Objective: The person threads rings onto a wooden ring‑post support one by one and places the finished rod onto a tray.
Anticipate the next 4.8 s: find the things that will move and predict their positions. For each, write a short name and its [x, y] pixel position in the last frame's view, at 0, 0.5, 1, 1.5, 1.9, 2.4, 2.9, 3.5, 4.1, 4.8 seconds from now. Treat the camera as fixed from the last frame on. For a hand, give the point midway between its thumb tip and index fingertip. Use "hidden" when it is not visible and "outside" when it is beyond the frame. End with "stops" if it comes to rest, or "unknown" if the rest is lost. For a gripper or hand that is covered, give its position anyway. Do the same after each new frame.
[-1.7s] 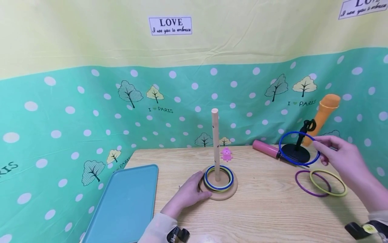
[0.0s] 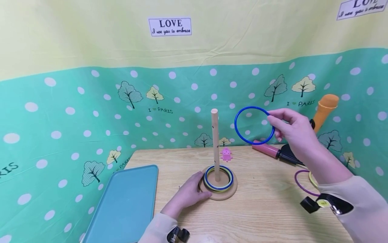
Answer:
blue plastic ring: [255, 126] [240, 122] [227, 121] [220, 123] [219, 129] [218, 137] [219, 145] [220, 155] [221, 162] [221, 170]
right hand: [266, 117] [251, 112] [238, 111] [231, 114] [230, 120] [228, 129] [228, 138] [228, 148] [230, 156] [228, 163]

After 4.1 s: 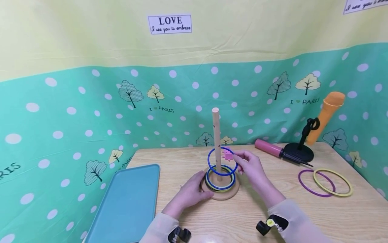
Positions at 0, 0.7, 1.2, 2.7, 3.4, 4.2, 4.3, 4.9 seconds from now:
blue plastic ring: [222, 161] [222, 170] [221, 175] stops
right hand: [232, 155] [230, 163] [229, 167] [229, 167] [236, 161] [262, 157] [264, 157] [291, 159]

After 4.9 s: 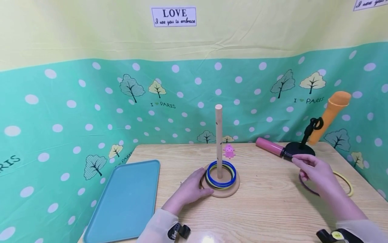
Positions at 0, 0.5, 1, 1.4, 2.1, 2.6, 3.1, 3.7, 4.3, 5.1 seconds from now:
right hand: [293, 159] [311, 161] [326, 163] [336, 167] [350, 174] [357, 178] [352, 181] stops

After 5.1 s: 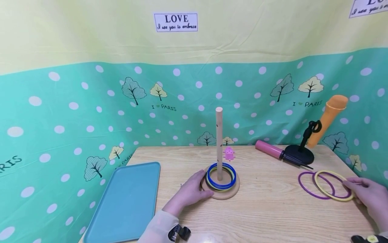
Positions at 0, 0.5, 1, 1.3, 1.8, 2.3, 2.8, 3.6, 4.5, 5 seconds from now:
yellow plastic ring: [334, 186] [334, 181] [334, 176] [329, 169] [317, 159] [306, 152] [296, 147] [277, 136] [248, 128] [232, 124]

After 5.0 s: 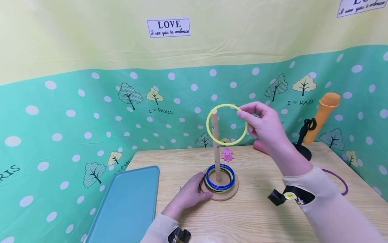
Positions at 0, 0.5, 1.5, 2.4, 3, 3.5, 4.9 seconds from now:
yellow plastic ring: [227, 125] [220, 124] [219, 139] [220, 158] [220, 168] [220, 173] [219, 176]
right hand: [237, 111] [230, 112] [228, 128] [228, 148] [228, 159] [227, 164] [227, 166]

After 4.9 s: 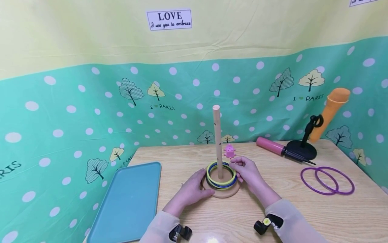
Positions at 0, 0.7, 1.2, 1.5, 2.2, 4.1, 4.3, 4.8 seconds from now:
right hand: [229, 164] [235, 162] [245, 161] [251, 162] [274, 163] [332, 168] [336, 169] [343, 173]

